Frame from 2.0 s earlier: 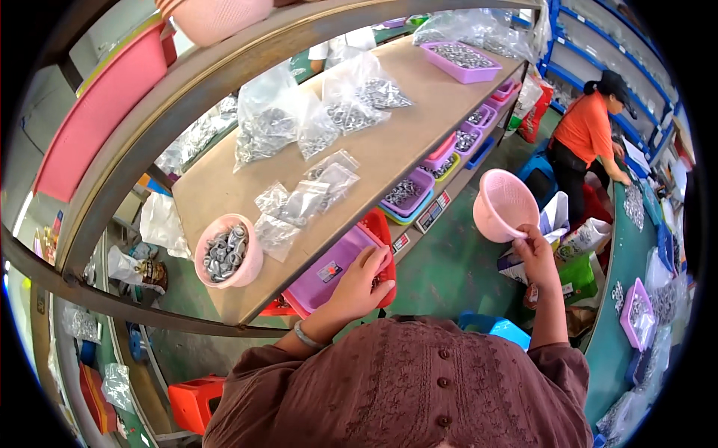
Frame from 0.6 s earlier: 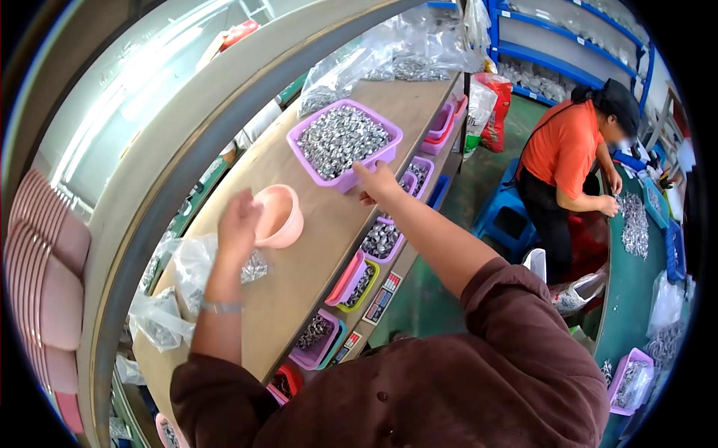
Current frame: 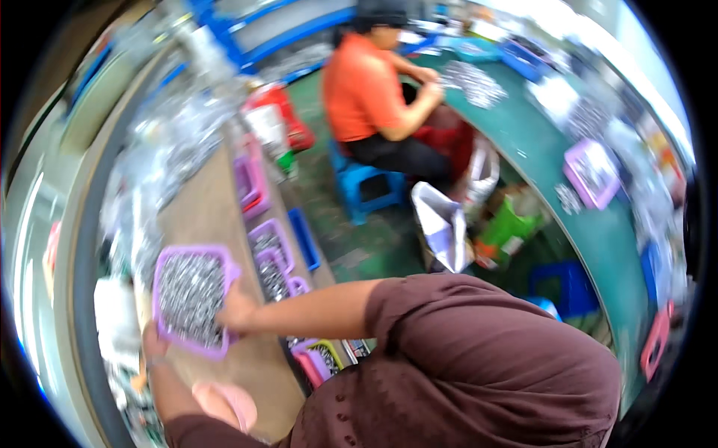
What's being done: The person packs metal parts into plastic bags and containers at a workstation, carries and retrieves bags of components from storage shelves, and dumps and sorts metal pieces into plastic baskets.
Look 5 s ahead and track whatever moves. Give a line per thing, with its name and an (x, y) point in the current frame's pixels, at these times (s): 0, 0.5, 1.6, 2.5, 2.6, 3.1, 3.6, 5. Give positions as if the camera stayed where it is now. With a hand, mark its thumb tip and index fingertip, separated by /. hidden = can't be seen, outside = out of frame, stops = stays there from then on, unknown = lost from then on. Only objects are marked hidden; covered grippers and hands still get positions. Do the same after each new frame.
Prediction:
large purple rectangular basket: (193, 298) (208, 284) (208, 300) (233, 307) (235, 305) (275, 299) (276, 312) (309, 318)
heap of small silver metal parts: (191, 296) (206, 283) (208, 300) (229, 309) (233, 306) (274, 301) (277, 313) (307, 319)
left hand: (164, 322)/(161, 310) (169, 313)/(166, 314) (169, 316)/(182, 317) (180, 331)/(194, 330) (185, 329)/(197, 324) unknown
right hand: (220, 319)/(240, 287) (240, 299)/(255, 268) (251, 273)/(252, 265) (264, 282)/(273, 266) (260, 285)/(272, 259) (278, 279)/(274, 247) (327, 269)/(311, 248) (358, 283)/(349, 238)

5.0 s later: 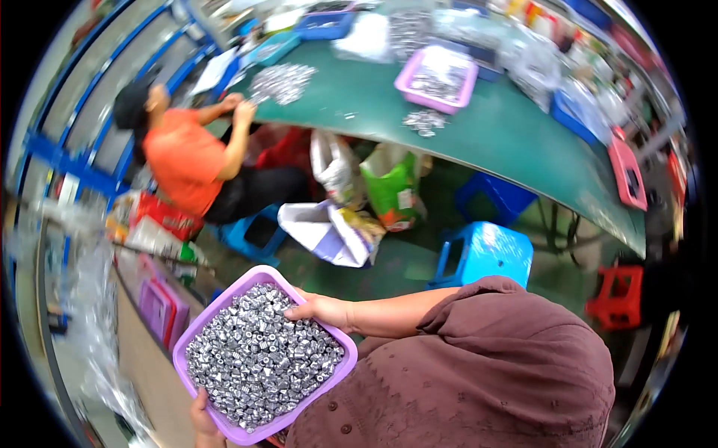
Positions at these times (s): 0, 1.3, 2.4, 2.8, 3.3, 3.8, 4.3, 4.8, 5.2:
large purple rectangular basket: (264, 355) (337, 309) (339, 306) (334, 300) (348, 302) (350, 300) (343, 299) (330, 308) (318, 318)
heap of small silver metal parts: (263, 356) (293, 334) (289, 327) (275, 348) (312, 336) (316, 330) (292, 337) (262, 354) (238, 374)
left hand: (202, 388)/(215, 371) (295, 234)/(310, 241) (295, 281)/(314, 282) (281, 279)/(288, 262) (283, 290)/(295, 278) (285, 285)/(303, 276) (293, 287)/(303, 272) (286, 291)/(278, 257) (278, 278)/(276, 242)
right hand: (286, 316)/(270, 291) (387, 366)/(414, 345) (337, 374)/(341, 376) (312, 372)/(325, 376) (475, 320)/(486, 298) (519, 261)/(526, 239) (337, 385)/(345, 378) (363, 394)/(366, 387) (353, 401)/(358, 399)

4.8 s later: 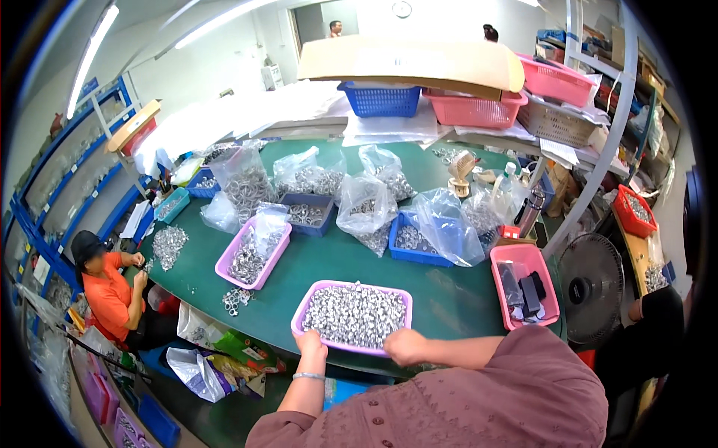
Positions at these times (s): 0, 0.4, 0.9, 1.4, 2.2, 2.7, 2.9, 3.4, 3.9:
large purple rectangular basket: (352, 318) (357, 310) (358, 306) (358, 303) (359, 293) (363, 273) stops
heap of small silver metal parts: (353, 315) (366, 292) (379, 269) (390, 255) (397, 244) (432, 255) stops
left hand: (317, 330)/(303, 313) (321, 309)/(312, 291) (318, 291)/(310, 282) (313, 284)/(292, 282) (326, 254)/(296, 264) (323, 237)/(301, 247) (304, 252)/(304, 261) (306, 281)/(316, 285) (309, 285)/(320, 289)
right hand: (397, 355)/(395, 352) (399, 338)/(400, 338) (397, 321)/(401, 320) (389, 311)/(397, 312) (396, 288)/(403, 295) (396, 256)/(397, 262) (394, 248)/(396, 254) (388, 234)/(388, 239) (387, 233)/(387, 239)

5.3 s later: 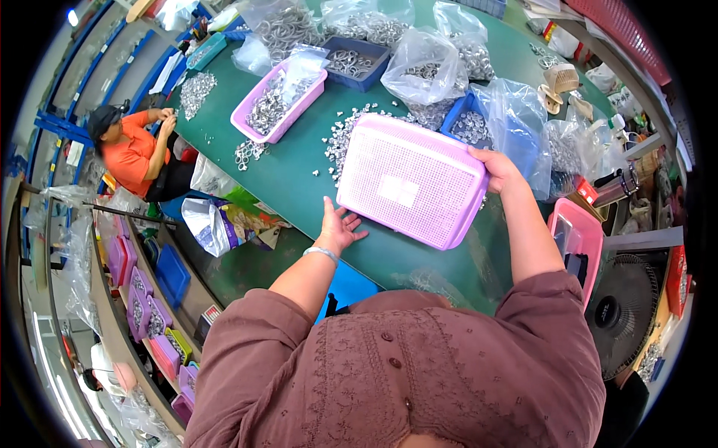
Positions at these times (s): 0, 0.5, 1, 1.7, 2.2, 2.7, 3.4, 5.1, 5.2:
small round pink basket: hidden hidden (121, 375) (121, 375) (121, 375) (121, 375) (79, 358) hidden hidden
large purple rectangular basket: (412, 181) (418, 169) (356, 155) (239, 222) (196, 265) (207, 273) (209, 263) (232, 282) (233, 279)
left hand: (325, 195)/(347, 205) (337, 194)/(345, 206) (272, 235)/(279, 235) (201, 395)/(205, 395) (255, 425)/(268, 412) (152, 385)/(148, 389) (97, 376)/(93, 375) outside/(258, 445) outside/(258, 445)
right hand: (467, 146)/(458, 152) (488, 150)/(476, 154) (449, 147)/(434, 140) (267, 217)/(267, 209) (210, 253)/(212, 250) (226, 262)/(224, 260) (228, 256)/(227, 252) (248, 268)/(249, 264) (251, 266)/(252, 263)

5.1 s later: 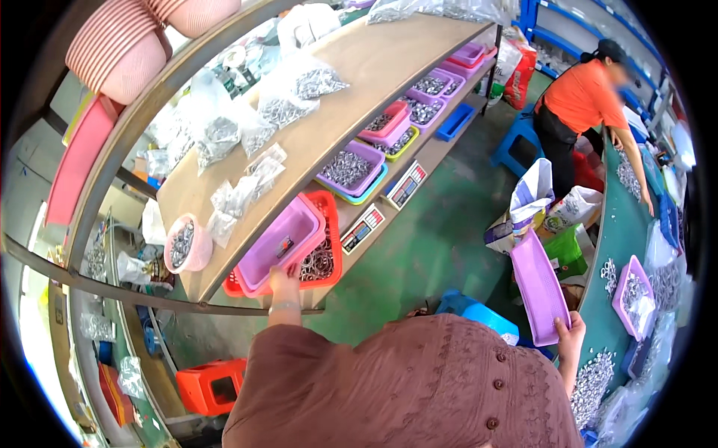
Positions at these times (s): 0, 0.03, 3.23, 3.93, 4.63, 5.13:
large purple rectangular basket: (540, 288) (542, 290) (580, 366) (563, 432) (618, 358) (632, 317)
right hand: (558, 318)/(562, 320) (558, 321)/(562, 323) (536, 397)/(542, 400) outside (586, 400)/(593, 397) (605, 363)/(614, 357)

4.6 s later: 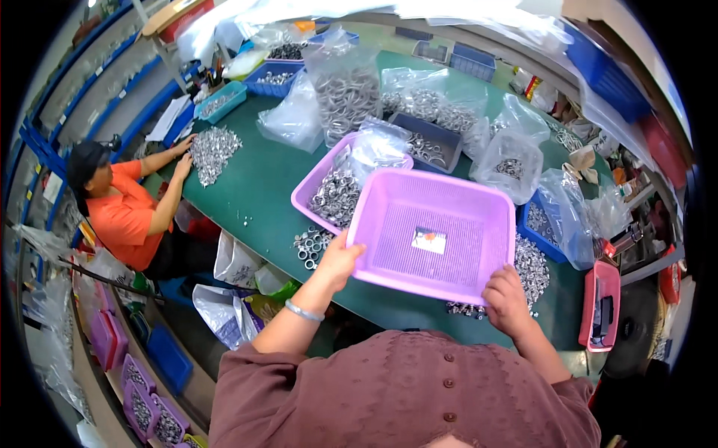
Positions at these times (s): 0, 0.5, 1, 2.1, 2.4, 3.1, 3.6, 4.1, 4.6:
large purple rectangular basket: (433, 235) (373, 192) (367, 188) stops
bunch of empty clear plastic bags: (292, 116) (292, 116) (292, 116) (292, 116) (292, 116) (305, 105) (280, 132) (257, 156) (269, 135)
left hand: (365, 245)/(366, 229) (313, 188)/(312, 183) (303, 199)/(285, 185) (265, 186)/(259, 184) (271, 148)/(271, 158) (296, 125)/(292, 129) (250, 161)/(254, 158) (238, 196)/(241, 192) (259, 181)/(266, 175)
right hand: (489, 303)/(487, 296) (437, 258)/(430, 243) (422, 279)/(416, 265) (384, 314)/(377, 300) (393, 317)/(388, 297) (396, 324)/(391, 304) (392, 321)/(388, 302) (288, 178)/(297, 183) (285, 128)/(284, 130)

